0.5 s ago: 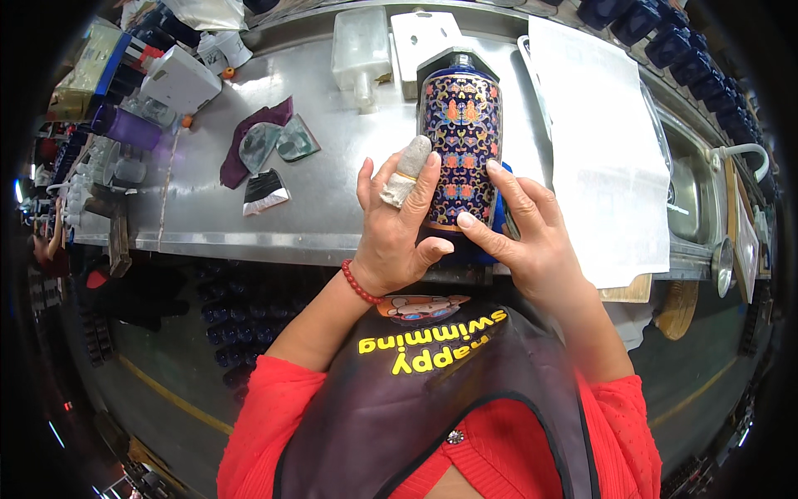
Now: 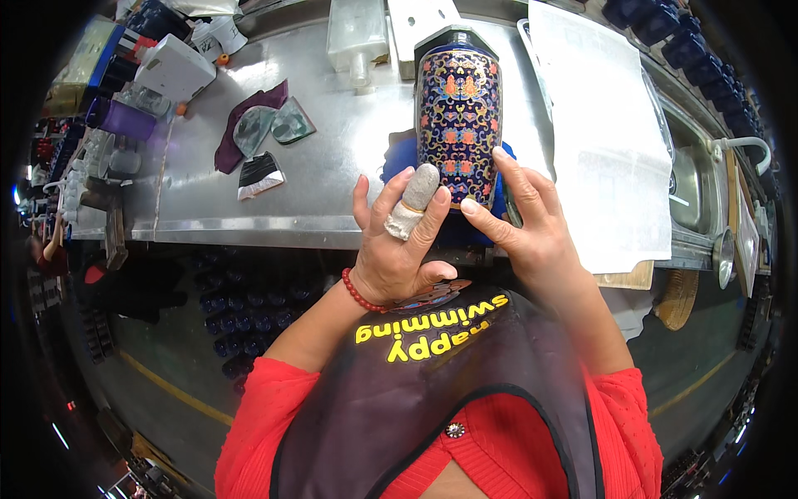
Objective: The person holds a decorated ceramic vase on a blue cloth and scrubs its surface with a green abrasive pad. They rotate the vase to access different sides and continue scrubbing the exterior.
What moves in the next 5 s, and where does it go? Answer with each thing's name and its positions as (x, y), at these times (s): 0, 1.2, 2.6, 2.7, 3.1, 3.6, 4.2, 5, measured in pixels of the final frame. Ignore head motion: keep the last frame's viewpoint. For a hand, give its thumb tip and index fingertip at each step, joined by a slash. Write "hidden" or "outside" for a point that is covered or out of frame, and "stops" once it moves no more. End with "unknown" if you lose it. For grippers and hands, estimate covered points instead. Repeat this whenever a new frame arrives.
green abrasive pad: hidden hidden (504, 180) (503, 180) (503, 183) (504, 183) (515, 162) (457, 81)
left hand: (457, 275)/(445, 189) (443, 258)/(447, 206) (443, 155)/(446, 81) (446, 166)/(447, 88) (446, 156)/(450, 94) (459, 153)/(454, 84) (478, 162)/(484, 77) (453, 229)/(424, 155)
right hand: (497, 228)/(464, 202) (501, 230)/(465, 203) (503, 188)/(508, 162) (503, 186)/(509, 162) (503, 194)/(507, 164) (503, 194)/(507, 167) (513, 169)/(521, 141) (464, 113)/(460, 94)

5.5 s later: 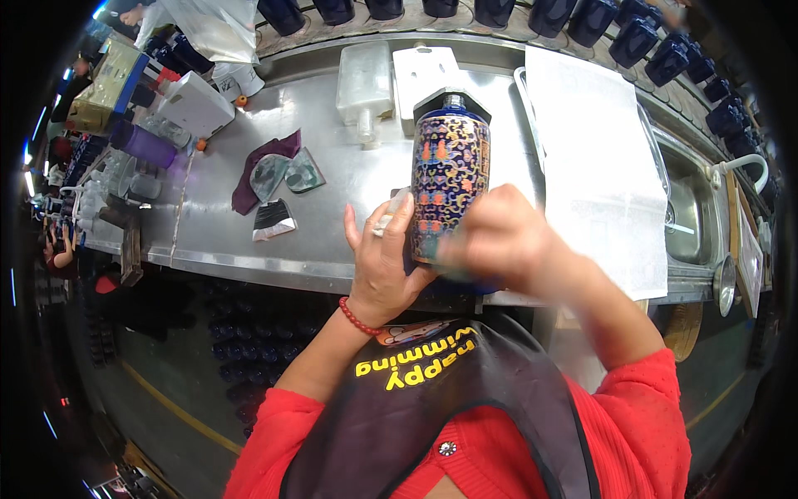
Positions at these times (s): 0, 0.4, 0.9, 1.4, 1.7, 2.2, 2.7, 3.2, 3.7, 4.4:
green abrasive pad: (451, 256) (463, 280) (459, 204) (471, 97) (468, 107) (471, 303) (509, 218) (484, 253) (484, 141) (497, 265)
left hand: (449, 266)/(409, 197) (449, 264)/(414, 192) (452, 266)/(414, 194) (455, 268)/(414, 198) (449, 268)/(408, 200) (453, 268)/(410, 190) (452, 271)/(405, 189) (450, 274)/(404, 190) (451, 204)/(440, 119) (417, 212)/(400, 150)
right hand: (471, 227)/(461, 214) (474, 246)/(464, 230) (486, 201)/(477, 188) (454, 148)/(457, 132) (472, 138)/(485, 127) (474, 268)/(467, 255) (500, 234)/(499, 216) (485, 265)/(483, 245) (489, 157)/(489, 140) (500, 273)/(499, 264)

